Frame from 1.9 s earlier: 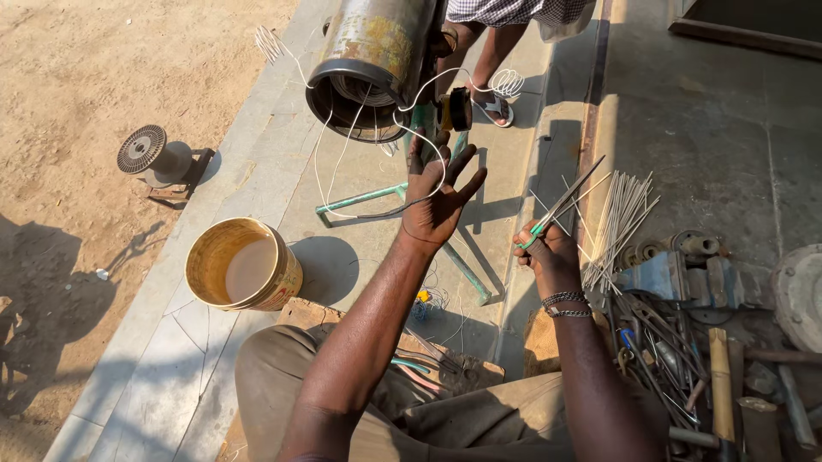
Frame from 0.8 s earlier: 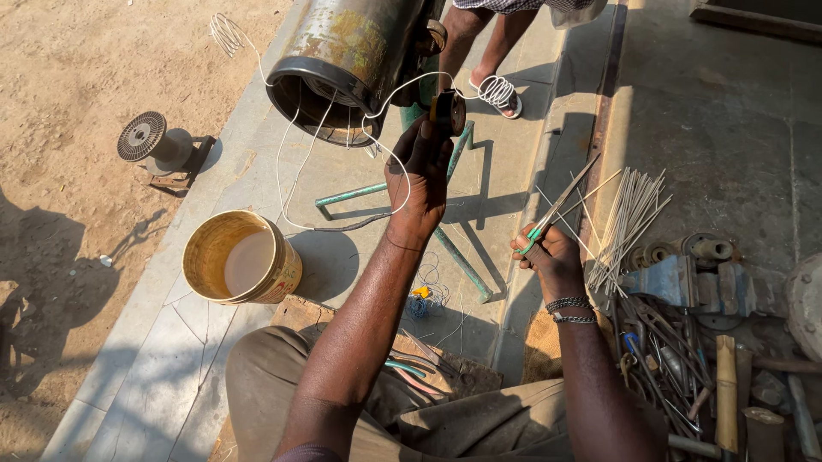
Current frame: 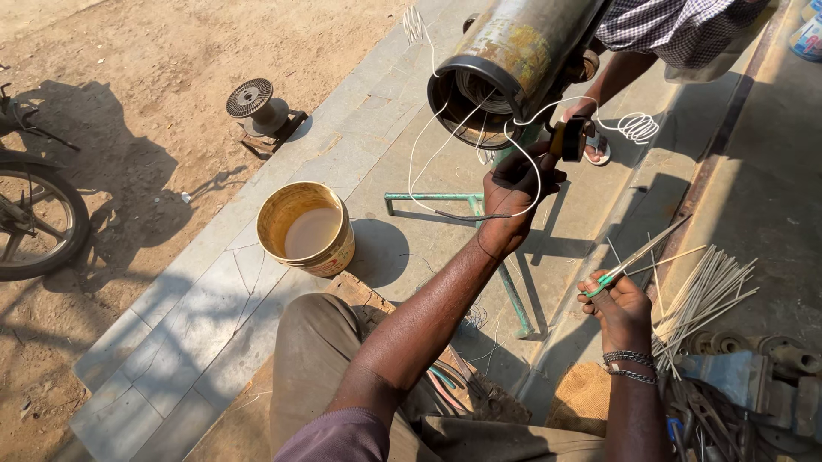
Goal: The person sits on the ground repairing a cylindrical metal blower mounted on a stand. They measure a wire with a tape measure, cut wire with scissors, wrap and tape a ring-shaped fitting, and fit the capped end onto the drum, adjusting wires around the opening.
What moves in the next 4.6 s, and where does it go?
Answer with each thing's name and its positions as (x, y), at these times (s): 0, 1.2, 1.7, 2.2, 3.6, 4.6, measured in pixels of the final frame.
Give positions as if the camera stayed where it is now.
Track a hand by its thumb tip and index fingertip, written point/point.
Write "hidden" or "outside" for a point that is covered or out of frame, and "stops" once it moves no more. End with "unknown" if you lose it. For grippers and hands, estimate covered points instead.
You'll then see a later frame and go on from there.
green-handled scissors: (622, 267) (550, 294) (564, 265) (587, 206) (543, 197) (468, 365)
yellow-backed black tape strip: (551, 154) (526, 187) (506, 206) (503, 205) (485, 201) (436, 230)
left hand: (551, 159)/(550, 143) (493, 229)/(497, 231) (465, 236)/(469, 221) (457, 236)/(462, 213) (433, 237)/(423, 206) (427, 225)/(418, 201)
right hand: (589, 282)/(591, 274) (548, 348)/(544, 318) (595, 319)/(581, 265) (633, 260)/(614, 217) (591, 249)/(585, 221) (500, 392)/(496, 370)

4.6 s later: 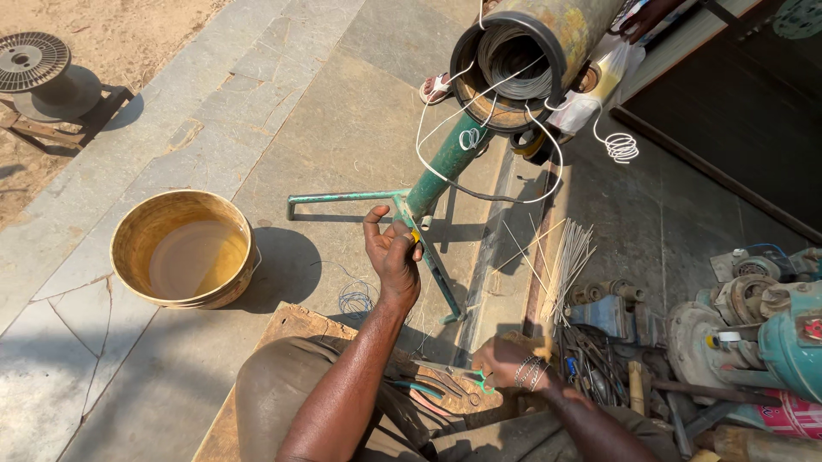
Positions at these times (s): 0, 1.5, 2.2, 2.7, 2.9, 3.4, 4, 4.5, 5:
green-handled scissors: (462, 372) (465, 402) stops
yellow-backed black tape strip: (416, 237) (516, 305) (533, 289) (525, 306) (527, 309) (527, 311) (521, 306) stops
left hand: (406, 233)/(388, 205) (487, 331)/(480, 309) (532, 296)/(529, 290) (526, 311)/(525, 311) (528, 313)/(529, 313) (528, 315)/(527, 313) (523, 315)/(520, 314) stops
right hand: (480, 387)/(470, 367) (544, 278)/(542, 252) (538, 293)/(535, 287) (529, 309)/(523, 305) (531, 313)/(523, 306) (533, 313)/(524, 307) (526, 313)/(520, 309) stops

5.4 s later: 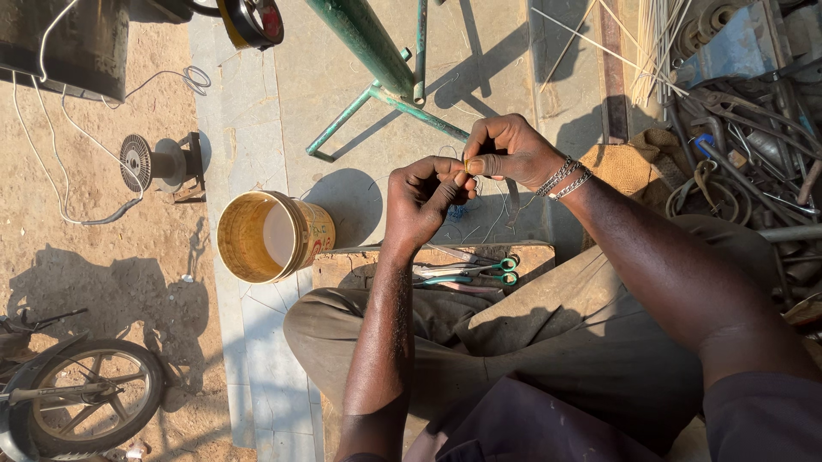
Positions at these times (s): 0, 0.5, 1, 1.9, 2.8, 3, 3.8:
yellow-backed black tape strip: (465, 164) (460, 166) (451, 169) (457, 182) (496, 142) (477, 150) (475, 61)
white wire loop with black joint: (113, 217) (113, 217) (113, 217) (113, 217) (113, 217) (113, 217) (339, 138)
cylindrical metal motor housing: (64, 45) (64, 45) (64, 45) (64, 45) outside outside outside
left hand: (460, 175)/(466, 171) (453, 175)/(453, 177) (446, 166)/(443, 167) (448, 196)/(441, 184) (46, 12)/outside outside (326, 163)/(336, 115)
right hand: (471, 165)/(471, 161) (464, 169)/(466, 159) (457, 170)/(459, 161) (468, 172)/(448, 148) (477, 122)/(470, 124) (470, 121)/(455, 121) outside

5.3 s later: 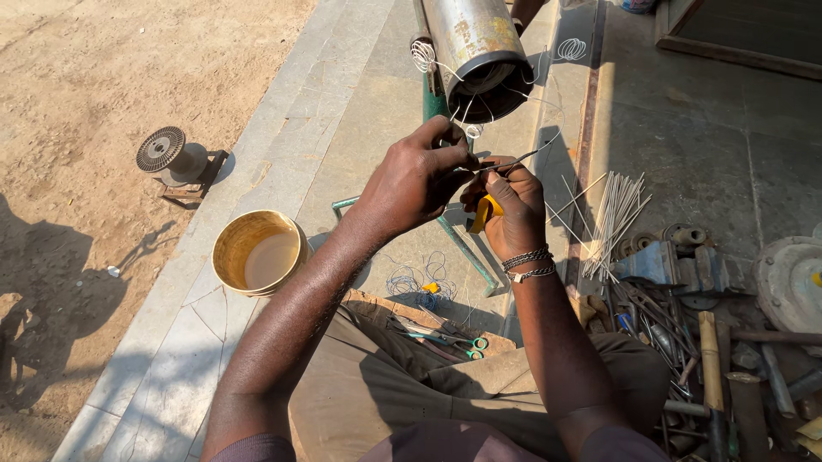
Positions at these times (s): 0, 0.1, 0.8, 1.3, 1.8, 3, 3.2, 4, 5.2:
yellow-backed black tape strip: (485, 209) (486, 206) (494, 195) (490, 196) (472, 180) (473, 186) (473, 194) (476, 194) (506, 213)
white wire loop with black joint: (503, 164) (506, 157) (516, 155) (515, 157) (515, 148) (510, 159) (507, 157) (507, 166) (495, 166)
left hand: (465, 176)/(467, 161) (460, 174)/(469, 158) (458, 183)/(461, 169) (471, 182)/(466, 152) (470, 156)/(469, 143) (464, 178)/(470, 159) (459, 179)/(470, 152) (474, 185)/(469, 165) (453, 177)/(458, 158)
right hand: (490, 174)/(482, 163) (493, 173)/(484, 161) (496, 168)/(492, 157) (495, 167)/(492, 154) (483, 157)/(482, 144) (484, 167)/(482, 157) (481, 168)/(481, 159) (483, 176)/(482, 165) (510, 222)/(512, 216)

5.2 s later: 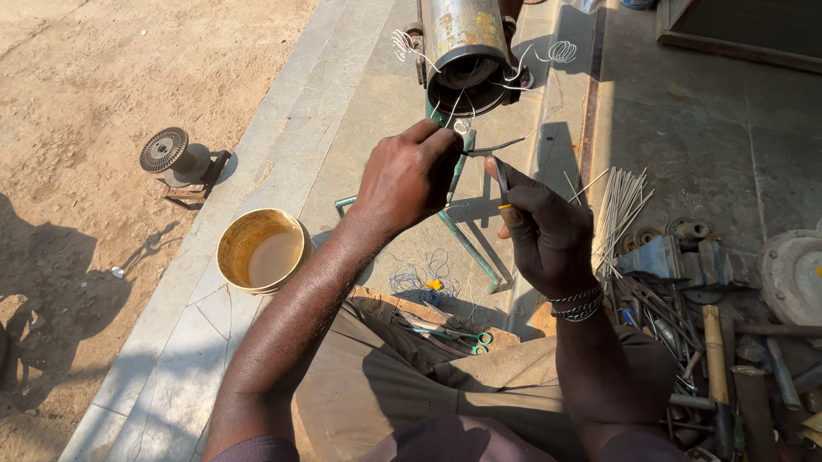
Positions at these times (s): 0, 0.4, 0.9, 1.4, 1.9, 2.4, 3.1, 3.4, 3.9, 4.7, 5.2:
yellow-backed black tape strip: (502, 195) (484, 135) (500, 142) (488, 177) (486, 229) (476, 137) (491, 138) (455, 194) (474, 235) (465, 144) (463, 234)
white wire loop with black joint: (491, 149) (474, 148) (484, 160) (506, 163) (484, 163) (467, 171) (475, 174) (480, 170) (485, 167) (464, 169) (476, 168)
left hand: (450, 163)/(454, 143) (459, 160)/(463, 142) (464, 172)/(467, 160) (453, 185)/(468, 172) (452, 180)/(455, 169) (451, 186)/(449, 170) (454, 184)/(453, 174) (450, 189)/(453, 175) (452, 189)/(455, 173) (450, 178)/(453, 160) (450, 178)/(450, 166)
right hand: (506, 204)/(508, 198) (492, 131)/(488, 137) (511, 129)/(539, 53) (470, 208)/(478, 178) (506, 277)/(496, 280) (481, 142)/(469, 134) (495, 151)/(499, 103) (487, 170)/(492, 178) (474, 213)/(468, 220) (461, 129)/(456, 130) (466, 190)/(461, 175)

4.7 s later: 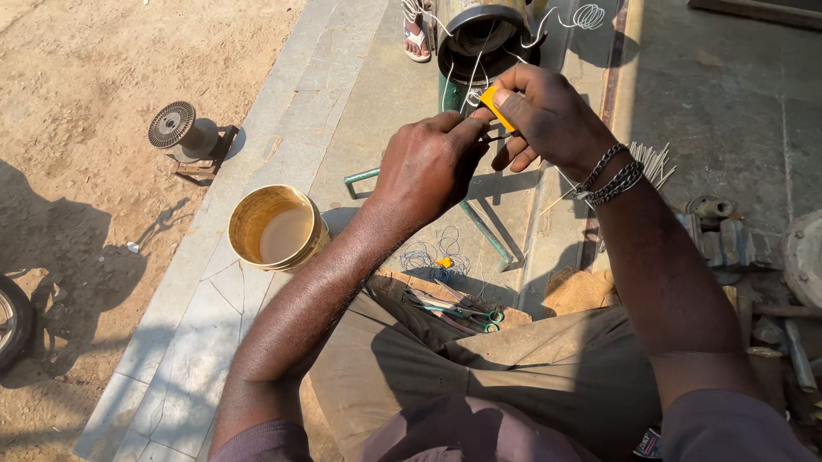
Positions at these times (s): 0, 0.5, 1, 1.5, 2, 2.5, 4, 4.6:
yellow-backed black tape strip: (498, 109) (493, 210) (530, 178) (501, 107) (470, 190) (534, 178) (506, 169) (486, 96)
white wire loop with black joint: (497, 137) (511, 136) (508, 120) (500, 136) (517, 142) (508, 126) (514, 131) (495, 138)
right hand: (495, 91)/(487, 94) (499, 161)/(493, 145) (572, 213)/(563, 222) (500, 99)/(491, 101) (514, 161)/(507, 148) (576, 210)/(558, 215) (505, 193)/(497, 197) (495, 93)/(483, 102)

